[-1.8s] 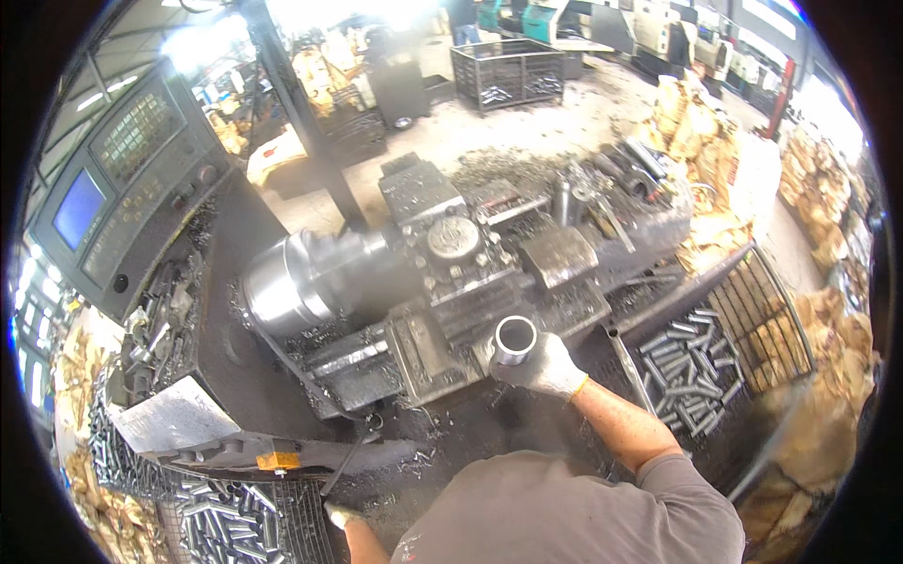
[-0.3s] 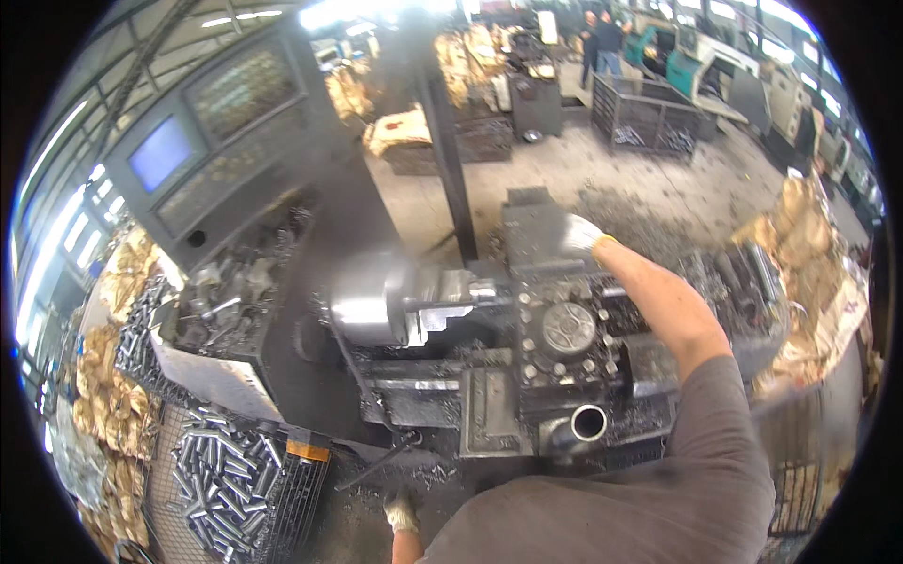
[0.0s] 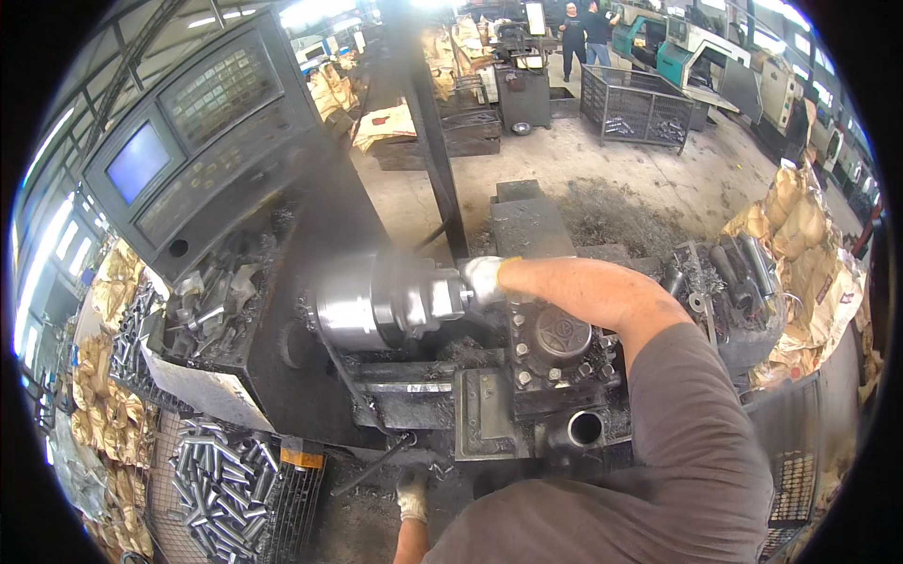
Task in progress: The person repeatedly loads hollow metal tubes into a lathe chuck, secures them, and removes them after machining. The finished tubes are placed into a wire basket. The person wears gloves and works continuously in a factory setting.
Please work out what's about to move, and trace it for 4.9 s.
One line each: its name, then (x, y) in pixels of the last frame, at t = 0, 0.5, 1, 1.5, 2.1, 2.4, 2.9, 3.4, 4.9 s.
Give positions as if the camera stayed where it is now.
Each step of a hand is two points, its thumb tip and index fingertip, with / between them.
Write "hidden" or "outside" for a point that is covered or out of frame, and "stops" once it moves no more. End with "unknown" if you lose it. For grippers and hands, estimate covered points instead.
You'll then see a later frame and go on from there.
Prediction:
flared steel tube: (573, 431) (573, 431) (573, 431) (573, 431) (573, 431) (573, 431) (573, 431) (573, 431) (475, 290)
flared steel tube: (463, 293) (485, 284) (614, 265) (468, 470) (513, 446) (502, 457) (481, 427) hidden hidden
split metal sleeve half: hidden (479, 292) (617, 238) (470, 475) (509, 458) (499, 472) (470, 443) (436, 442) (473, 300)
split metal sleeve half: hidden (478, 280) (619, 219) (495, 459) (529, 453) (518, 466) (497, 416) (497, 416) (474, 287)
left hand: (421, 472)/(423, 472) (405, 472)/(408, 475) (400, 431)/(400, 423) (454, 453)/(464, 434) (348, 227)/(355, 225) (406, 228)/(390, 184) (479, 422)/(478, 418) (401, 408)/(446, 409) (383, 334)/(365, 285)
right hand: (481, 309)/(480, 291) (512, 301)/(517, 283) (573, 264)/(597, 207) (463, 486)/(496, 435) (495, 489)/(521, 450) (486, 497)/(515, 456) (485, 470)/(508, 454) (631, 468)/(660, 431) (502, 317)/(499, 298)

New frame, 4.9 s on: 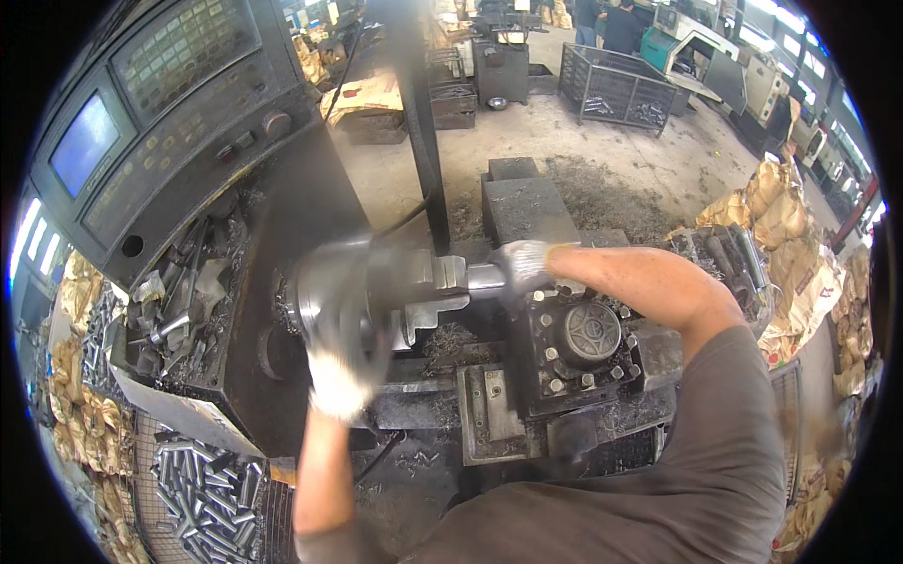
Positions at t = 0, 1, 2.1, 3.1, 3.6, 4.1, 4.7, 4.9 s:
flared steel tube: (483, 278) (464, 292) hidden hidden hidden hidden hidden hidden
flared steel tube: hidden hidden hidden hidden (203, 472) (233, 542) outside outside
flared steel tube: hidden hidden hidden hidden hidden (214, 483) (227, 497) (220, 560)
left hand: (382, 334)/(361, 278) (283, 488)/(259, 484) outside outside outside (233, 539)/(240, 536) outside outside
right hand: (510, 307)/(504, 284) (575, 291)/(569, 261) outside outside (210, 478)/(200, 468) (240, 520)/(240, 511) (238, 494)/(235, 484) (236, 563)/(237, 557)

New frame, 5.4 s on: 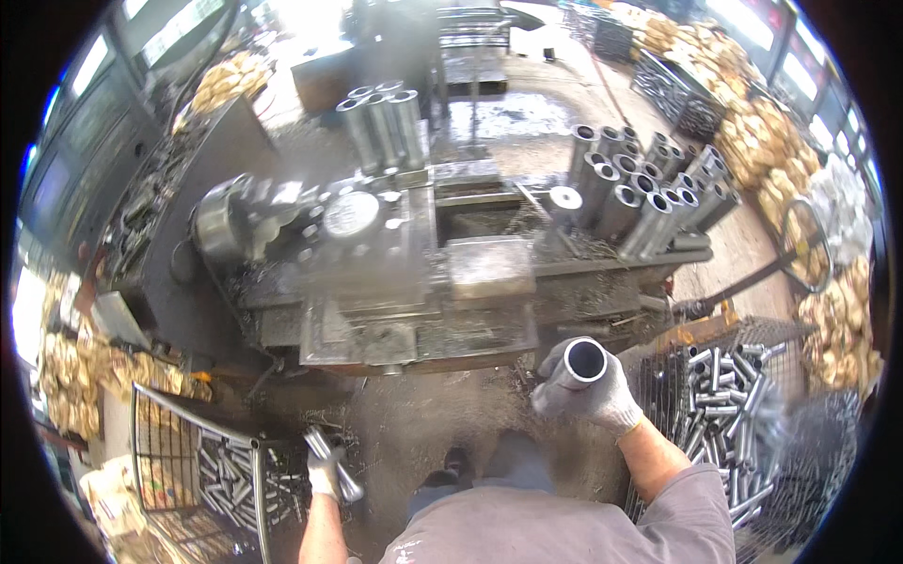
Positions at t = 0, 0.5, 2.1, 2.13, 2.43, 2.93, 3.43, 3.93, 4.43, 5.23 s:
flared steel tube: (333, 464) (236, 305) (305, 294) stops
flared steel tube: (580, 368) (372, 317) (375, 314) (375, 314) (375, 314) (375, 314) (375, 314) (375, 314) (350, 322) (263, 365)
flared steel tube: (303, 202) (303, 202) (303, 202) (303, 202) (315, 193) (325, 183) (217, 321) (332, 355) (386, 348) (363, 316)
split metal sleeve half: hidden hidden hidden hidden hidden (345, 195) (255, 342) (309, 367) (347, 341) (267, 372)
split metal sleeve half: hidden hidden hidden hidden hidden (346, 183) (262, 327) (282, 331) (299, 334) (304, 328)
left hand: (341, 453)/(326, 444) (265, 313)/(243, 285) (295, 305)/(298, 279) (282, 287)/(283, 259) (236, 213)/(224, 186) (246, 210)/(232, 182) (250, 331)/(269, 300) (289, 334)/(310, 330) (369, 359)/(339, 311) (241, 340)/(276, 337)
right hand: (546, 393)/(554, 365) (365, 346)/(375, 307) (348, 176)/(342, 168) (337, 172)/(332, 164) (324, 231)/(331, 226) (374, 192)/(371, 180) (264, 363)/(273, 300) (343, 395)/(362, 380) (394, 375)/(396, 333) (333, 356)/(342, 341)

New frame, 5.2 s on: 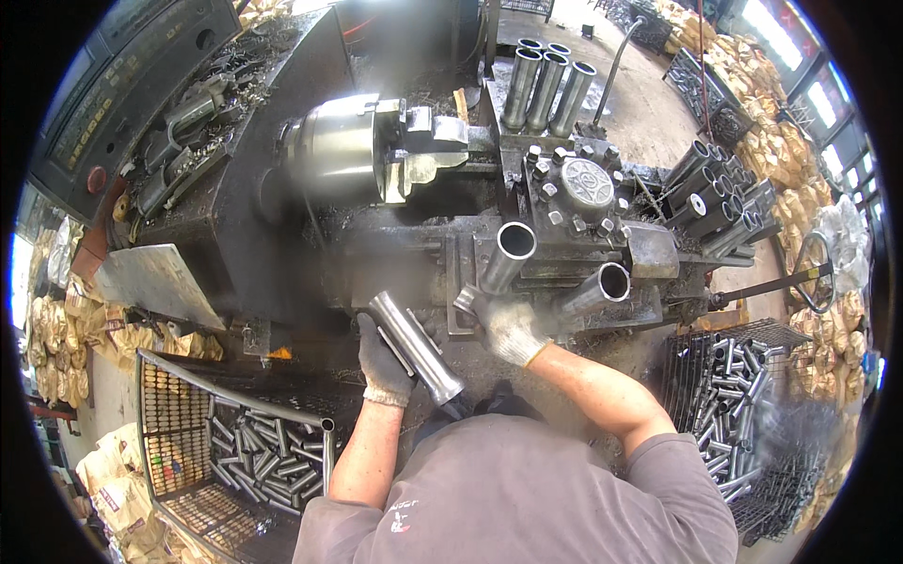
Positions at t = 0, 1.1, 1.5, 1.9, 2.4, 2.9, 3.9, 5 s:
flared steel tube: (418, 348) (484, 142) (481, 148) (462, 144) (466, 142) (466, 142) hidden hidden
flared steel tube: (595, 290) (595, 290) (595, 290) (595, 290) (595, 290) (595, 290) (499, 412) outside
split metal sleeve half: (397, 352) (479, 152) hidden hidden hidden hidden hidden hidden
split metal sleeve half: (470, 300) (484, 132) hidden hidden hidden hidden hidden hidden
left hand: (353, 315)/(408, 309) (380, 326)/(363, 315) (271, 387)/(289, 385) (254, 374)/(269, 380) (214, 330)/(186, 324) (132, 146)/(109, 133) (471, 545)/(473, 544) outside/(659, 560)
right hand: (475, 329)/(484, 312) (512, 167)/(507, 148) (506, 176)/(497, 159) (473, 166)/(475, 150) (653, 175)/(652, 162) (656, 300)/(656, 287) (498, 419)/(480, 390) outside

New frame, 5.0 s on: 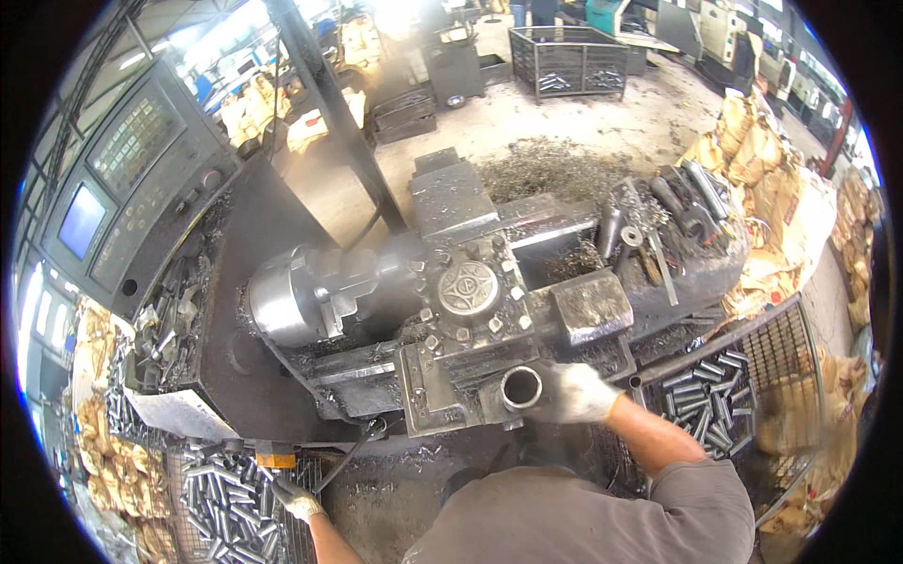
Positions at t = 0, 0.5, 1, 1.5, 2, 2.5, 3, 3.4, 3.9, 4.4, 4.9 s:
flared steel tube: (399, 271) (399, 271) (399, 271) (398, 259) (393, 261) (408, 257) (398, 180) (407, 402) (609, 446) hidden hidden
flared steel tube: (518, 391) (522, 391) (522, 391) (522, 391) (522, 391) (522, 391) (522, 391) (522, 391) (522, 391) (493, 400) (365, 425)
split metal sleeve half: hidden hidden hidden hidden hidden (412, 267) (409, 191) (432, 413) (404, 423) (418, 449) (360, 424)
split metal sleeve half: hidden hidden hidden hidden hidden (403, 253) (402, 169) (429, 406) (427, 405) (427, 405) (429, 381)
left hand: (279, 476)/(274, 477) (379, 438)/(385, 440) (308, 294)/(281, 264) (316, 283)/(289, 257) (313, 289)/(284, 262) (317, 286)/(288, 256) (325, 299)/(285, 263) (421, 388)/(429, 378) (383, 392)/(415, 392) (401, 412)/(434, 418) (344, 390)/(372, 390)
right hand: (532, 407)/(528, 371) (424, 255)/(441, 232) (444, 210)/(451, 208) (427, 267)/(439, 266) (417, 273)/(417, 253) (443, 268)/(451, 249) (452, 226)/(453, 157) (440, 440)/(458, 396) (616, 476)/(628, 462) (486, 409)/(492, 381) (430, 399)/(442, 384)

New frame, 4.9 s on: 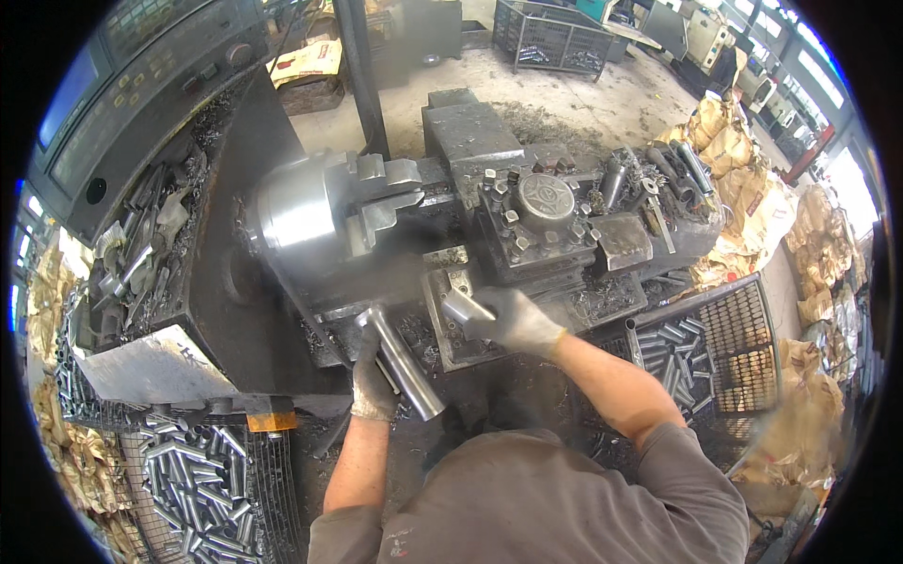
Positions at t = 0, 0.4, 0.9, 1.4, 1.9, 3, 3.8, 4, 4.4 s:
flared steel tube: (401, 364) (443, 307) (457, 168) (424, 190) (436, 182) (441, 177) hidden hidden hidden
split metal sleeve half: (384, 367) (438, 327) (451, 179) hidden hidden hidden hidden hidden hidden
split metal sleeve half: (467, 310) (461, 312) (445, 167) hidden hidden hidden hidden hidden hidden
left hand: (364, 325)/(397, 325) (416, 304)/(423, 293) (400, 306)/(391, 294) (283, 451)/(291, 443) (270, 442)/(274, 432) (295, 197)/(272, 175) outside (643, 549)/(637, 547) (696, 548)/(700, 538)
right hand: (468, 331)/(473, 316) (458, 346)/(448, 300) (489, 167)/(468, 150) (449, 217)/(447, 195) (455, 194)/(445, 173) (515, 360)/(508, 344) outside unknown

